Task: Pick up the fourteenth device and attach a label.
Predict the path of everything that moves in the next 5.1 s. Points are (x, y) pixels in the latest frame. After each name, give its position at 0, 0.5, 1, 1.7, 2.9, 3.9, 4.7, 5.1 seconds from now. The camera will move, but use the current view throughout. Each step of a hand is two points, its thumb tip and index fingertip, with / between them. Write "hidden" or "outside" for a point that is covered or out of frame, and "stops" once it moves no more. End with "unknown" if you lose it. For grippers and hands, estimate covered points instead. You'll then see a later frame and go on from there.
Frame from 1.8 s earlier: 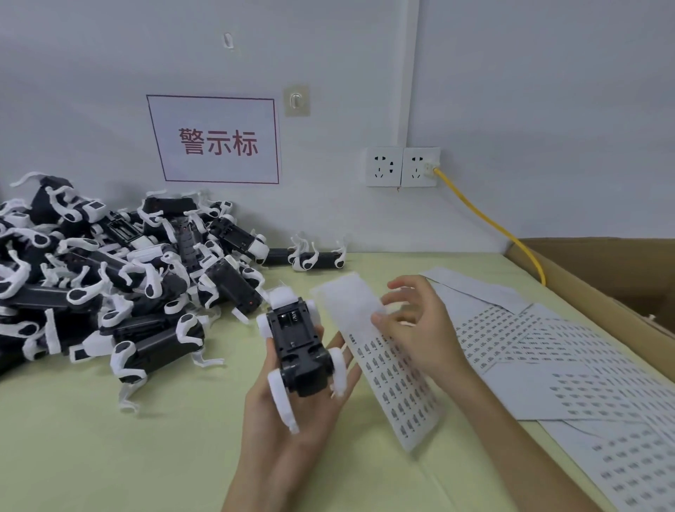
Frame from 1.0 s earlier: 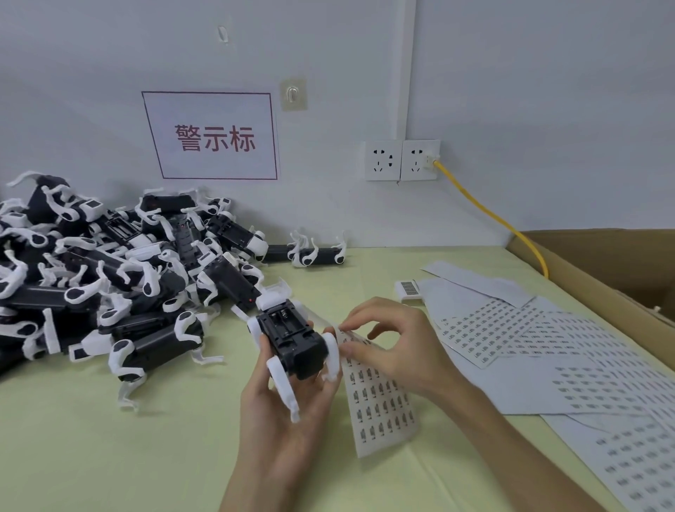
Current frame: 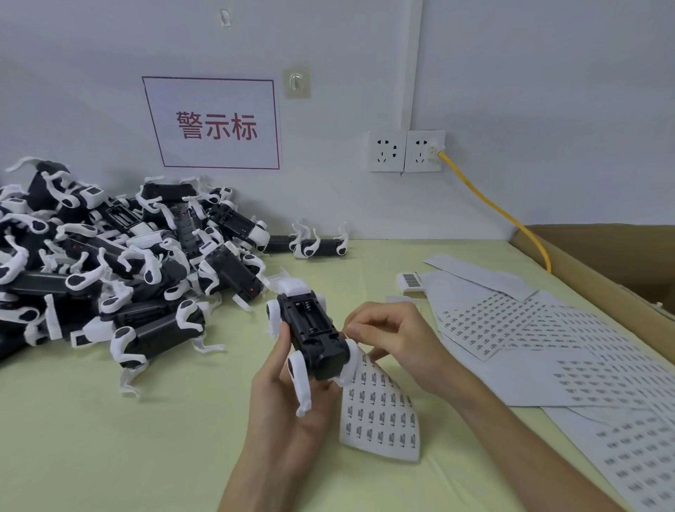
black and white robot dog toy: (312, 334) (317, 334) (315, 337) (284, 324) (297, 325) (293, 321) stops
white label sheet: (372, 393) (372, 392) (372, 399) (331, 381) stops
left hand: (296, 320)/(333, 308) (300, 319)/(336, 314) (299, 319)/(336, 310) (286, 323)/(302, 317) (270, 320)/(310, 313) (290, 328)/(312, 325) (298, 335)/(293, 340) (304, 341)/(301, 324)
right hand: (346, 328)/(344, 339) (344, 321)/(344, 333) (348, 319)/(344, 333) (365, 296)/(365, 310) (346, 316)/(345, 328) (366, 297)/(364, 306) (333, 345)/(306, 338) (336, 341)/(313, 337)

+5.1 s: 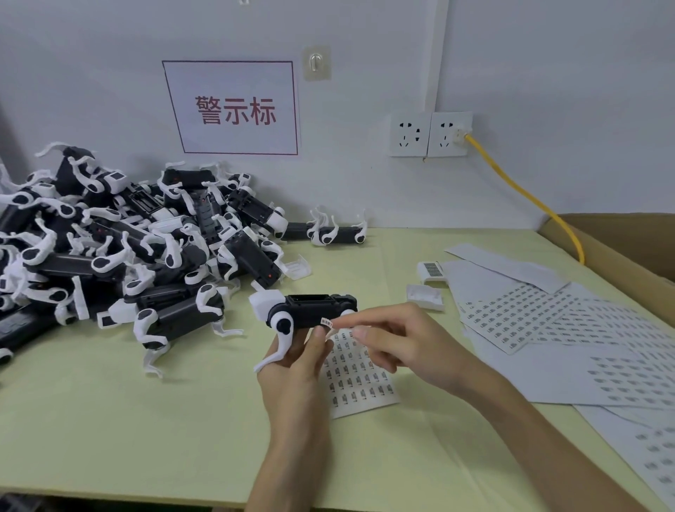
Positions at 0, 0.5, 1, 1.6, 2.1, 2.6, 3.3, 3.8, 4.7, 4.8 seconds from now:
black and white robot dog toy: (308, 310) (308, 313) (306, 314) (298, 318) (286, 321) (304, 316) (314, 316) (313, 316) (322, 317) (323, 317)
left hand: (322, 328)/(319, 311) (326, 332)/(321, 314) (325, 331)/(319, 314) (314, 332)/(313, 324) (303, 332)/(298, 323) (320, 329)/(321, 318) (332, 331)/(333, 321) (332, 332)/(334, 325) (340, 331)/(340, 331) (342, 332)/(342, 331)
right hand: (355, 329)/(332, 324) (353, 332)/(330, 329) (352, 334)/(328, 330) (347, 338)/(320, 330) (349, 342)/(320, 335) (351, 329)/(347, 313) (348, 329)/(342, 315) (349, 326)/(342, 320) (351, 329)/(354, 330) (353, 330)/(356, 331)

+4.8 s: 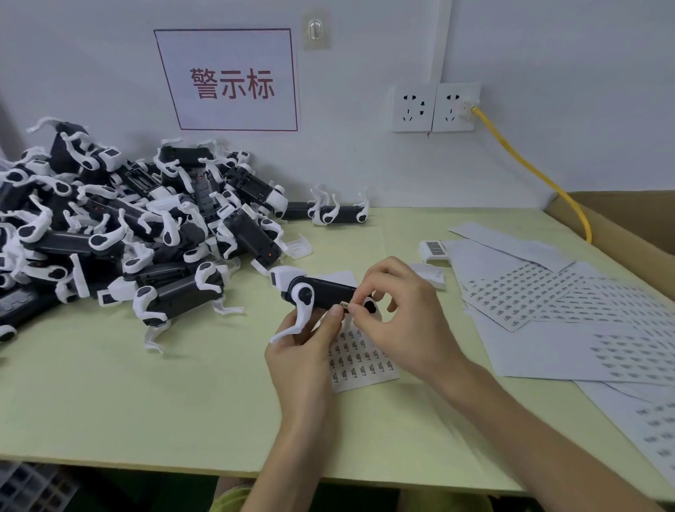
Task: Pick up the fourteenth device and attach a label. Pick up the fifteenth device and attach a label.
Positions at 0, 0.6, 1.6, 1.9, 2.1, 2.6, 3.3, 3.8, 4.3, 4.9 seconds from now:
black and white robot dog toy: (323, 293) (325, 294) (315, 291) (307, 295) (307, 293) (315, 286) (566, 216) hidden hidden hidden
black and white robot dog toy: (180, 296) (180, 296) (180, 296) (180, 296) (180, 296) (180, 296) (180, 296) (180, 296) (174, 283) (317, 255)
left hand: (342, 309)/(342, 308) (341, 309)/(342, 309) (318, 295)/(339, 297) (321, 298)/(333, 300) (314, 298)/(330, 298) (302, 301)/(327, 293) (345, 325)/(365, 315) (350, 329)/(373, 319) (238, 290)/(209, 254) (293, 237)/(299, 223)
right hand: (353, 307)/(356, 308) (349, 308)/(357, 288) (341, 316)/(346, 287) (334, 323)/(336, 288) (333, 322)/(335, 287) (346, 306)/(347, 284) (597, 229)/(582, 248) (673, 260)/outside (507, 243)/(494, 228) (393, 265)/(379, 262)

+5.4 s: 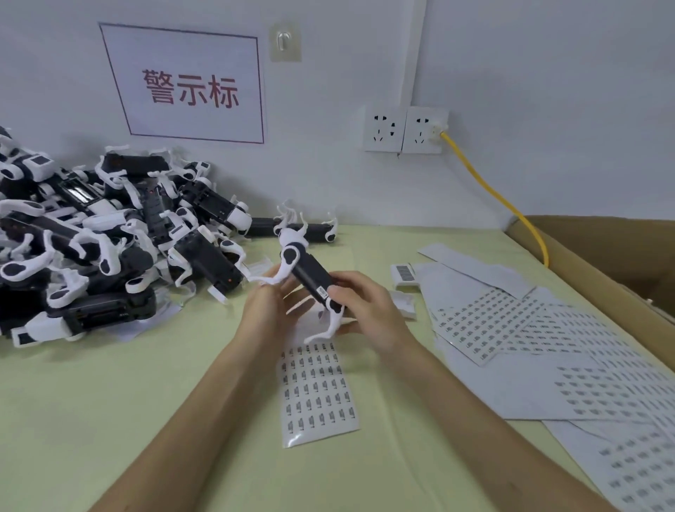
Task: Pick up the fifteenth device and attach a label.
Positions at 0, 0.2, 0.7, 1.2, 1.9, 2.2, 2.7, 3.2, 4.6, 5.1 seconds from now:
black and white robot dog toy: (311, 273) (328, 268) (328, 272) (332, 270) (347, 302) (341, 297) (345, 278) (352, 292) hidden hidden
black and white robot dog toy: (208, 262) (208, 262) (208, 262) (208, 262) (208, 262) (208, 262) (208, 262) (208, 262) (208, 262) (263, 294)
left hand: (301, 259)/(311, 265) (307, 277)/(324, 275) (327, 284)/(338, 280) (321, 290)/(329, 276) (345, 285)/(345, 280) (326, 281)/(336, 273) (317, 273)/(334, 274) (325, 287)/(344, 286) (237, 294)/(235, 291) (302, 284)/(307, 318)
right hand: (327, 290)/(322, 279) (348, 282)/(344, 265) (349, 277)/(346, 279) (349, 299)/(353, 246) (337, 288)/(362, 295) (354, 285)/(348, 284) (360, 285)/(353, 276) (351, 310)/(357, 295) (467, 255)/(452, 251) (345, 277)/(337, 279)

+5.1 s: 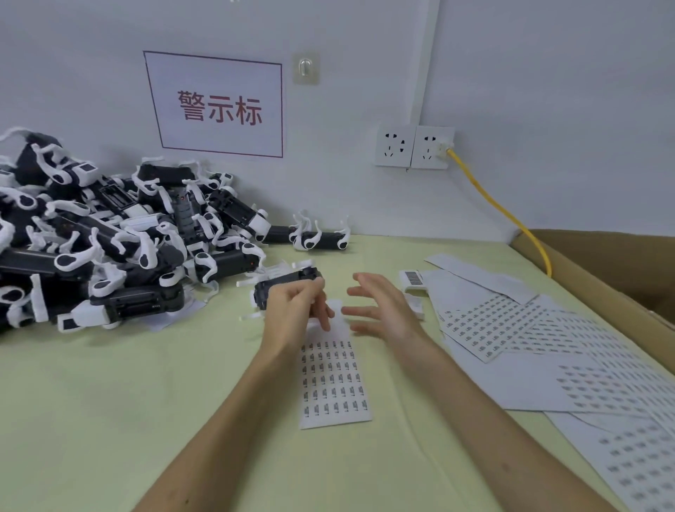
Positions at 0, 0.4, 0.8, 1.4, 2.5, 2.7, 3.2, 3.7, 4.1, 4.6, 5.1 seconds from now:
black and white robot dog toy: (285, 287) (346, 301) (379, 260) (342, 267) (364, 288) (367, 289) (367, 291) (340, 277) (326, 271) (347, 277) (302, 270)
left hand: (319, 280)/(324, 311) (373, 344)/(355, 361) (365, 310)/(367, 329) (338, 271)/(359, 266) (352, 282)/(374, 291) (358, 286)/(376, 286) (361, 292)/(374, 286) (329, 270)/(354, 271) (319, 266)/(342, 274) (342, 277)/(357, 277) (305, 262)/(322, 272)
right hand: (359, 275)/(351, 278) (351, 271)/(358, 308) (373, 276)/(385, 251) (347, 282)/(353, 251) (370, 267)/(382, 280) (374, 266)/(377, 276) (373, 271)/(391, 281) (360, 276)/(349, 255) (352, 280)/(349, 268) (346, 275)/(353, 267) (358, 295)/(349, 298)

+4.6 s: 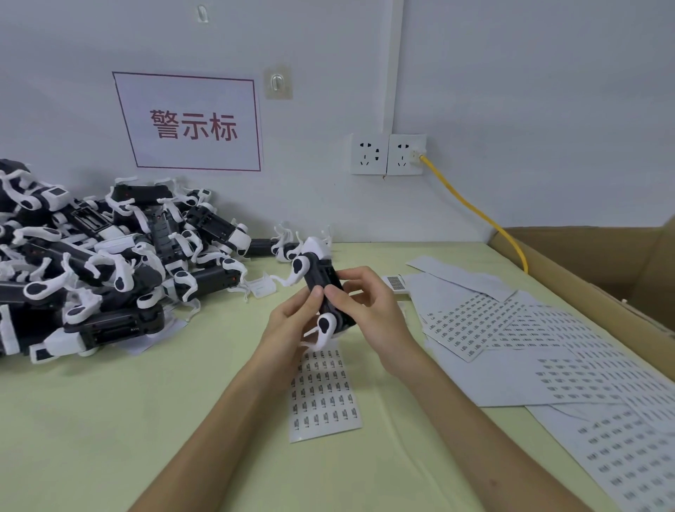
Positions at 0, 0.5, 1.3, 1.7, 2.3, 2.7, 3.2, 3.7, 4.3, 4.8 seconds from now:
white label sheet: (322, 382) (322, 382) (337, 359) (332, 365) (333, 369) (330, 354) (324, 351) (329, 363) (329, 365) (330, 360)
black and white robot dog toy: (326, 287) (281, 283) (260, 282) (268, 273) (294, 278) (307, 283) (314, 285) (318, 292) stops
left hand: (322, 287)/(338, 285) (285, 274)/(302, 284) (267, 280)/(275, 288) (287, 281)/(297, 281) (314, 292)/(297, 276) (322, 306)/(307, 285) (321, 320)/(308, 285) (329, 317)/(313, 286) (325, 328)/(311, 287) (325, 326)/(314, 286)
right hand: (326, 285)/(332, 276) (340, 303)/(331, 307) (322, 354)/(342, 319) (325, 360)/(327, 326) (327, 368)/(336, 335) (334, 330)/(330, 318) (326, 324)/(333, 312) (323, 325)/(328, 318) (325, 330)/(329, 329) (338, 326)/(338, 332)

